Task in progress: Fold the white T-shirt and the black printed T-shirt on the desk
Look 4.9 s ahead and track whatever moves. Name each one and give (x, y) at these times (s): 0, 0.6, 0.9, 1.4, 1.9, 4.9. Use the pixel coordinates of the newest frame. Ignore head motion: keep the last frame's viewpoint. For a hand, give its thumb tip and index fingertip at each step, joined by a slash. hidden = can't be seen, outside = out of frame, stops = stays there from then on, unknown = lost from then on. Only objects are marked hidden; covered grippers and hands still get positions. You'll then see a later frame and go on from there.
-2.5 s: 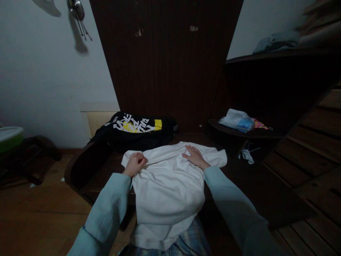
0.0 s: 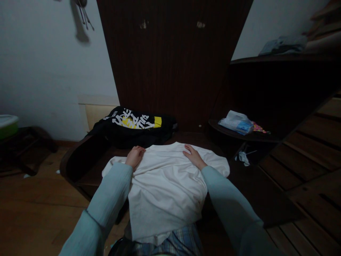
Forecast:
left hand: (141, 152)/(146, 152) (144, 151)/(146, 152) (145, 153)/(146, 153) (157, 153)/(146, 146) (154, 161)/(145, 152) (166, 159)/(164, 152)
right hand: (184, 152)/(183, 146) (180, 153)/(180, 150) (176, 157)/(179, 148) (176, 153)/(180, 145) (174, 161)/(178, 151) unknown

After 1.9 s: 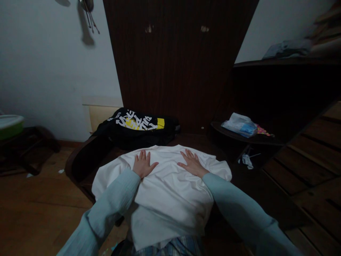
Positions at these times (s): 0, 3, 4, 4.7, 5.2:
white T-shirt: (168, 191) (176, 192) (176, 194) (175, 197) (174, 193)
left hand: (157, 162)/(148, 153) (169, 160)/(167, 153) (158, 159)/(157, 154) (128, 163)/(126, 160) (121, 161)/(117, 163)

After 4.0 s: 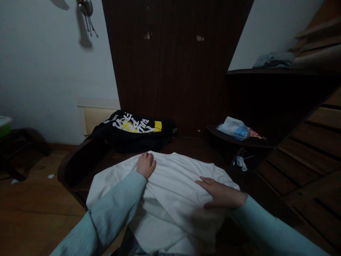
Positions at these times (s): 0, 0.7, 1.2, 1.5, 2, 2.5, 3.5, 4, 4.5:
white T-shirt: (173, 198) (172, 201) (171, 196) (168, 198) (163, 193) (166, 197) (170, 199) stops
left hand: (155, 162)/(154, 157) (125, 166)/(123, 163) (117, 165)/(113, 167) (121, 166)/(118, 168) (125, 153)/(124, 154) (157, 177)/(154, 165) (163, 164)/(155, 155) (134, 164)/(137, 158) (117, 166)/(113, 165)
right hand: (205, 204)/(197, 180) (218, 176)/(220, 178) (225, 156)/(225, 157) (202, 168)/(203, 158) (179, 173)/(179, 163) (185, 185)/(185, 171) (174, 162)/(176, 157) (156, 170)/(154, 161) (157, 170)/(154, 161)

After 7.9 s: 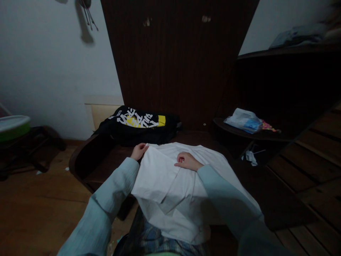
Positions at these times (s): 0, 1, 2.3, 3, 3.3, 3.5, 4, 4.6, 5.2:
white T-shirt: (180, 188) (181, 187) (182, 186) (182, 188) (182, 188) (182, 188) (181, 188) (185, 188) (176, 174)
left hand: (150, 147)/(148, 148) (151, 146)/(148, 146) (153, 143)/(151, 147) (153, 144)/(152, 147) (152, 145)/(151, 146) (152, 145)/(151, 145) (155, 148)/(151, 147) (155, 147)/(155, 147) (140, 125)/(141, 121)
right hand: (175, 165)/(179, 164) (177, 162)/(182, 160) (181, 161)/(185, 158) (183, 159)/(185, 157) (184, 159)/(186, 157) (185, 159)/(186, 156) (187, 151)/(189, 151) (206, 152)/(206, 151) (201, 127)/(204, 126)

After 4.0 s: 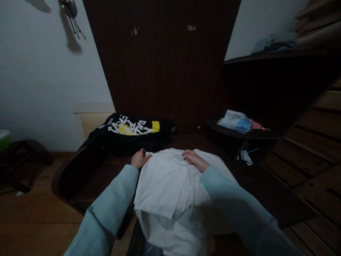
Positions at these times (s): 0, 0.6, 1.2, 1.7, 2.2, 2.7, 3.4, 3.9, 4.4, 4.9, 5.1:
white T-shirt: (180, 197) (184, 196) (174, 182) (169, 171) (170, 172) (172, 174) (173, 175) (169, 176) (167, 180) stops
left hand: (150, 155)/(146, 154) (150, 155)/(151, 154) (133, 132)/(134, 128) (132, 115)/(131, 115) (142, 141)/(138, 131) (130, 171)/(124, 174) (119, 173)/(116, 175) (121, 182)/(115, 175) (104, 185)/(105, 177) (122, 171)/(122, 164) (127, 161)/(128, 156)
right hand: (184, 157)/(186, 156) (203, 156)/(203, 155) (196, 130)/(198, 129) (177, 125)/(178, 117) (181, 149)/(178, 137) (197, 160)/(198, 152) (175, 151)/(176, 151) (152, 160)/(150, 159) (152, 162)/(148, 158) (154, 158)/(151, 156) (155, 158)/(153, 151)

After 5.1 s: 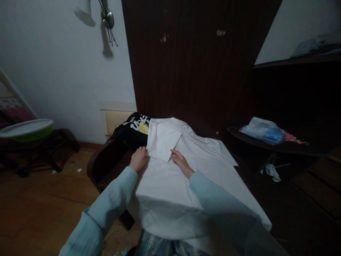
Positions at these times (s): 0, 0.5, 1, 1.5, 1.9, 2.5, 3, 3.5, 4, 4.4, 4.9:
left hand: (145, 157)/(146, 153) (143, 156)/(146, 154) (145, 157)/(149, 150) (145, 152)/(142, 151) (144, 153)/(143, 155) (142, 157)/(145, 153) (142, 156)/(144, 152) (143, 154)/(144, 155) (143, 154)/(142, 151) (143, 153)/(144, 149) (161, 174)/(164, 167)

